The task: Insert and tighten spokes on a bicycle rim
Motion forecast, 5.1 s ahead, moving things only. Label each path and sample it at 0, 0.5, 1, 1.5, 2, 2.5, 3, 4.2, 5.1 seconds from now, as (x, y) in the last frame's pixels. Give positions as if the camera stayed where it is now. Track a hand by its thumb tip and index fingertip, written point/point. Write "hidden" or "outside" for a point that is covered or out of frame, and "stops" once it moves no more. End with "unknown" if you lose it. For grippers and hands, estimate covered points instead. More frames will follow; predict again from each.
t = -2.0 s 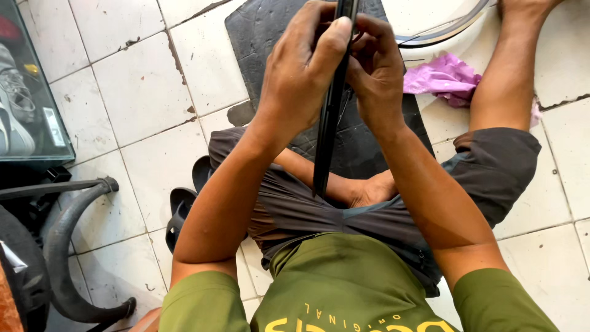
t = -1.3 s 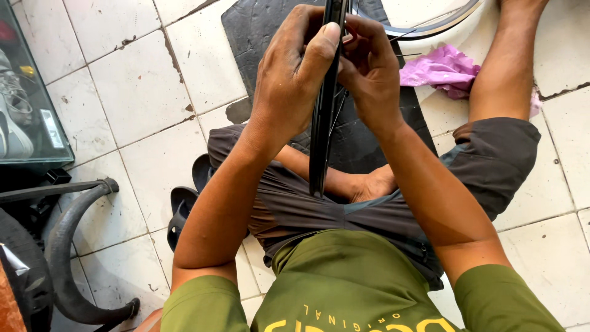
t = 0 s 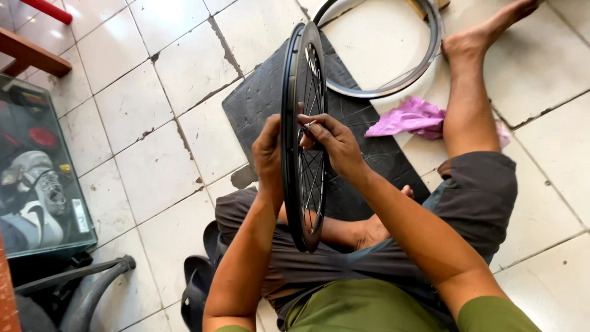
black spoked bicycle wheel: (304, 138) (322, 144) (323, 153) (305, 152) (296, 144) (310, 151) (317, 152) (322, 153) (327, 151)
long silver spoke: hidden hidden hidden (357, 166) (357, 166) (358, 164) (419, 124) (479, 80) (290, 110)
small red spoke wrench: (307, 127) (336, 147) (358, 162) (375, 174) (372, 190) (369, 204) stops
left hand: (289, 122)/(307, 119) (319, 126)/(324, 121) (323, 138)/(327, 134) (306, 131)/(309, 124) (299, 135)/(307, 133) (312, 145)/(317, 146) (327, 166)/(327, 161) (330, 160)/(328, 156) (337, 162)/(339, 156)
right hand: (313, 124)/(302, 119) (341, 132)/(332, 129) (346, 140)/(341, 135) (379, 169)/(373, 168) (365, 190)/(372, 194) (369, 171)/(375, 170) (431, 138)/(435, 128) (459, 100)/(456, 96) (397, 170)/(383, 150)

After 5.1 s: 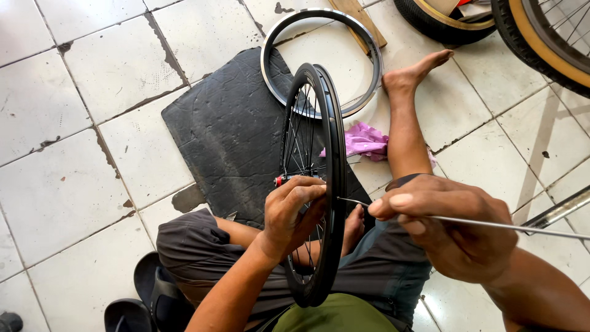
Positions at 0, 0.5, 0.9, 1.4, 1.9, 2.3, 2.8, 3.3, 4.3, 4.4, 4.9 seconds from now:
black spoked bicycle wheel: (313, 184) (314, 187) (326, 192) (320, 185) (326, 177) (332, 167) (324, 172) (337, 169) (347, 169) (348, 168) (353, 165)
long silver spoke: (475, 222) (487, 240) (514, 217) (497, 243) (589, 61) (558, 67) (524, 73) outside outside outside outside
left hand: (324, 197)/(326, 191) (330, 190)/(329, 185) (330, 181)/(336, 173) (322, 170)/(318, 168) (342, 179)/(341, 173) (346, 174)/(344, 173) (357, 206)/(360, 197) (375, 206)/(374, 199) (384, 202)/(380, 197) (387, 203)/(383, 197) (389, 201)/(386, 194)
right hand: (409, 217)/(400, 199) (364, 193)/(357, 178) (369, 172)/(374, 163) (383, 183)/(371, 170) (379, 162)/(369, 156) (387, 157)/(376, 152) (428, 205)/(417, 193) (431, 213)/(420, 205) (452, 209)/(439, 200) (456, 212)/(442, 203) (441, 204)/(435, 194)

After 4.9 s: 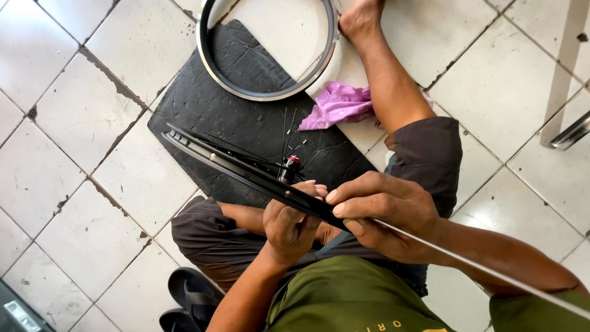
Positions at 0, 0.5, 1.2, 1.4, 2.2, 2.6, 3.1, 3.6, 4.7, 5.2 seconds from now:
black spoked bicycle wheel: (272, 183) (273, 172) (280, 180) (279, 181) (277, 189) (276, 187) (282, 194) (264, 206) (249, 201) (251, 200)
long silver spoke: (466, 262) (470, 233) (462, 225) (467, 257) (467, 241) (458, 256) (447, 230) (440, 239) (411, 274) (400, 290)
left hand: (320, 209)/(317, 201) (324, 203)/(317, 195) (316, 206)/(309, 202) (311, 211)/(309, 204) (304, 214)/(309, 205) (302, 209)/(303, 201) (309, 206)/(307, 201) (294, 215)/(296, 204) (294, 229)/(291, 223) (292, 219)/(288, 210)
right hand: (351, 219)/(340, 212) (353, 206)/(342, 202) (338, 214)/(330, 210) (332, 222)/(324, 220) (319, 227)/(312, 222) (310, 224)/(303, 222) (325, 224)/(315, 219) (310, 233)/(297, 227) (306, 243)/(304, 229) (305, 246)/(309, 234)

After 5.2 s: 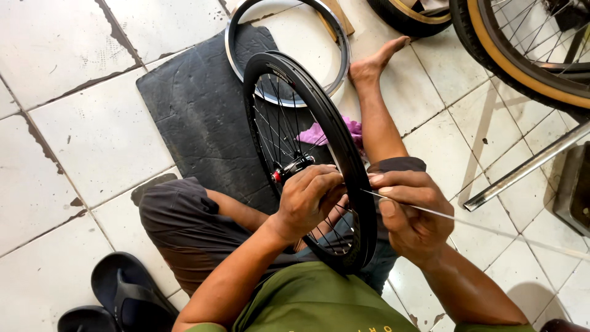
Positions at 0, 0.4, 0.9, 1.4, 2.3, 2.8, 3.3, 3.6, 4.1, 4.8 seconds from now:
black spoked bicycle wheel: (310, 162) (308, 163) (318, 164) (319, 165) (294, 178) (309, 156) (305, 152) (306, 154) (302, 158) (295, 163)
long silver spoke: (475, 225) (480, 170) (463, 137) (380, 136) (297, 135) hidden hidden hidden hidden (298, 135)
left hand: (347, 186)/(344, 178) (343, 180)/(337, 175) (343, 172)/(343, 179) (340, 172)/(336, 186) (325, 165)/(328, 177) (318, 138)/(334, 131) (221, 156)/(225, 158) (240, 179)/(258, 204) (331, 187)/(330, 183) (317, 194)/(316, 188)
right hand: (382, 198)/(383, 190) (434, 169)/(425, 171) (382, 157)/(375, 158) (348, 172)/(338, 171) (313, 162)/(313, 151) (351, 221)/(358, 181) (355, 216)/(359, 181) (348, 221)/(351, 180) (336, 222)/(339, 181) (323, 239)/(325, 193)

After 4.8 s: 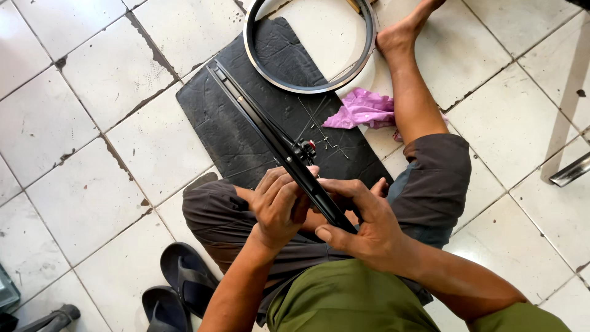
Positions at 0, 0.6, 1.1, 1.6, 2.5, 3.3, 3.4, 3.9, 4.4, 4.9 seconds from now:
black spoked bicycle wheel: (286, 155) (295, 152) (299, 158) (301, 158) (298, 164) (282, 164) (283, 166) (289, 161) (280, 164) (275, 166)
long silver spoke: (316, 124) (316, 124) (318, 126) (452, 186) (488, 164) (454, 182) (452, 186) (326, 98) (320, 123) (304, 124)
small silver spoke nipple: hidden hidden (335, 152) (381, 161) hidden hidden (315, 179) hidden hidden hidden
left hand: (311, 186)/(312, 179) (304, 184)/(320, 168) (319, 188)/(323, 182) (325, 190)/(324, 184) (332, 176)/(331, 169) (305, 168)/(312, 165) (310, 173)/(317, 169) (319, 176)/(321, 169) (323, 181)/(323, 173) (321, 175)/(317, 172)
right hand: (321, 231)/(321, 184) (346, 138)/(346, 137) (338, 151)/(341, 147) (402, 172)/(410, 166) (339, 176)/(342, 173) (328, 175)/(334, 170) (337, 181)/(348, 173) (361, 178)/(362, 175) (345, 185)/(344, 184) (334, 189)/(335, 189)

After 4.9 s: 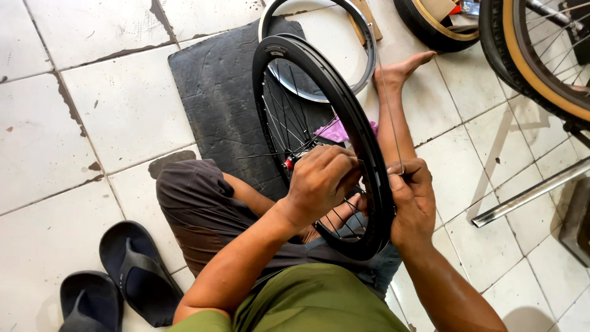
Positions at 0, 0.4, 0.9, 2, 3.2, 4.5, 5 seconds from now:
black spoked bicycle wheel: (323, 148) (325, 150) (346, 150) (354, 156) (346, 156) (352, 163) (353, 165)
long silver spoke: (388, 111) (376, 105) (390, 124) (510, 242) (529, 232) (534, 264) (543, 231)
left hand: (364, 166)/(358, 163) (357, 178)/(353, 175) (367, 183)/(361, 178) (370, 186)/(372, 179) (379, 186)/(379, 187) (373, 196)/(369, 197) (382, 196)/(381, 196)
right hand: (388, 178)/(385, 179) (390, 186)/(386, 187) (400, 191)/(395, 187) (436, 208)/(432, 200) (418, 195)/(413, 191) (427, 208)/(431, 198) (421, 194)/(423, 190)

